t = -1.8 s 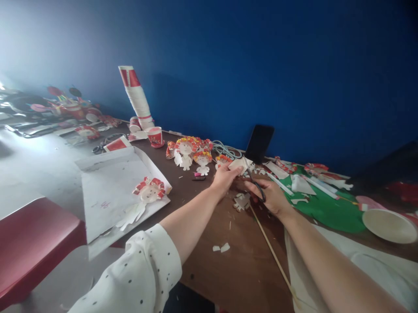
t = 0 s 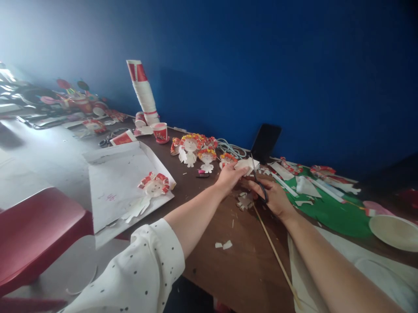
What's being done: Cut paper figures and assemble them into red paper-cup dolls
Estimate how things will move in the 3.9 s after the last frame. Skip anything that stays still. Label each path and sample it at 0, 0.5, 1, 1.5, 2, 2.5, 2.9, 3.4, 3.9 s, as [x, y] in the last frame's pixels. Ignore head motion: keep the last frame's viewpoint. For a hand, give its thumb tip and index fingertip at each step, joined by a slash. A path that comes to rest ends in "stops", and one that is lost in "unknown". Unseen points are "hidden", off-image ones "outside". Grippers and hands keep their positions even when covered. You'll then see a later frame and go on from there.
right hand: [248, 183]/[253, 194] [249, 182]/[253, 194] [248, 183]/[250, 189] [246, 185]/[246, 188] [249, 183]/[253, 196] stops

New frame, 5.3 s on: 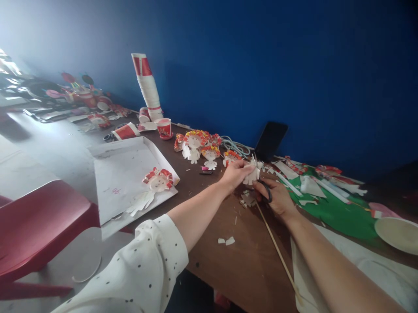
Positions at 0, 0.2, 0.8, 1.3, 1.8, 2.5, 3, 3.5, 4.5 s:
black-handled scissors: [261, 181] [261, 182] [262, 182] [263, 183] [263, 183] [263, 183] [262, 183] [274, 173] [278, 175]
left hand: [256, 166]/[250, 171] [257, 167]/[251, 172] [254, 164]/[250, 169] [253, 165]/[249, 170] [252, 165]/[248, 170] [252, 166]/[249, 170] [252, 165]/[248, 169] [251, 163]/[248, 169] [262, 177]/[256, 177]
right hand: [252, 183]/[258, 193] [253, 183]/[257, 191] [253, 182]/[257, 190] [253, 182]/[257, 190] [253, 183]/[257, 191] [251, 184]/[257, 191] [252, 183]/[254, 188] [265, 173]/[260, 173] [265, 175]/[267, 169]

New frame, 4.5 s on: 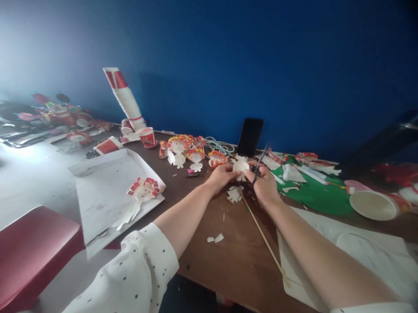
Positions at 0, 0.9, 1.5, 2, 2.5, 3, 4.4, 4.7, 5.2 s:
left hand: [243, 172]/[239, 173] [239, 166]/[236, 168] stops
right hand: [245, 170]/[247, 164] [238, 173]/[241, 168] [238, 173]/[242, 168] [238, 174]/[241, 167] [237, 174]/[241, 168] [239, 173]/[242, 166] stops

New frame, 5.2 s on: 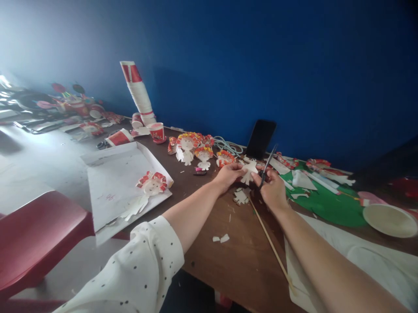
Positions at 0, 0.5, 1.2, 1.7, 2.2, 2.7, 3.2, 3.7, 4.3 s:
black-handled scissors: [265, 170] [264, 170] [264, 170] [262, 170] [261, 170] [259, 170] [256, 170] stops
white paper figure cutout: [249, 170] [249, 171] [249, 171] [246, 172] [245, 173] [244, 174] stops
right hand: [250, 172]/[255, 167] [250, 172]/[255, 167] [250, 173]/[255, 167] [248, 175]/[253, 168] [246, 176]/[251, 169] [246, 177]/[250, 170] [244, 179]/[247, 170] stops

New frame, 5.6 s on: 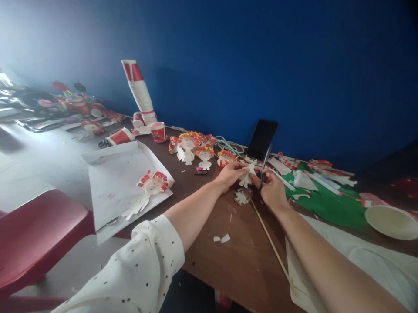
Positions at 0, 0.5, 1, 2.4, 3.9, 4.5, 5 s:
black-handled scissors: [263, 170] [266, 170] [261, 170] [253, 182] stops
right hand: [249, 175]/[253, 168] [250, 174]/[255, 166] [247, 176]/[251, 169] [243, 182]/[247, 190] stops

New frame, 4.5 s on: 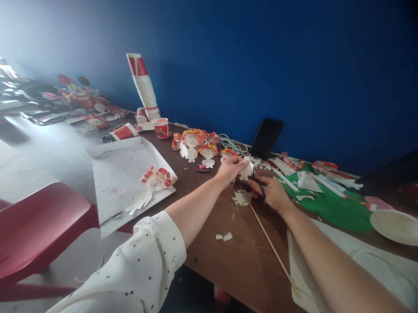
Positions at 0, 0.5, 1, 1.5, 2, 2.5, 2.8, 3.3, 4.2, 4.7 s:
black-handled scissors: [255, 180] [256, 180] [256, 180] [253, 180] [254, 181] [274, 168] [271, 168] [259, 173] [258, 174] [264, 170]
left hand: [249, 160]/[245, 165] [248, 161]/[245, 165] [249, 160]/[245, 165] [250, 160]/[243, 166] [251, 160]/[244, 167] [252, 164]/[247, 168] [255, 168]/[250, 169] [251, 163]/[249, 165] stops
right hand: [246, 181]/[250, 189] [247, 180]/[251, 190] [246, 180]/[253, 191] [245, 182]/[251, 191] [246, 181]/[250, 190] [260, 170]/[260, 166] [256, 173]/[258, 166] [252, 175]/[251, 183] [251, 174]/[251, 185] [253, 173]/[251, 170]

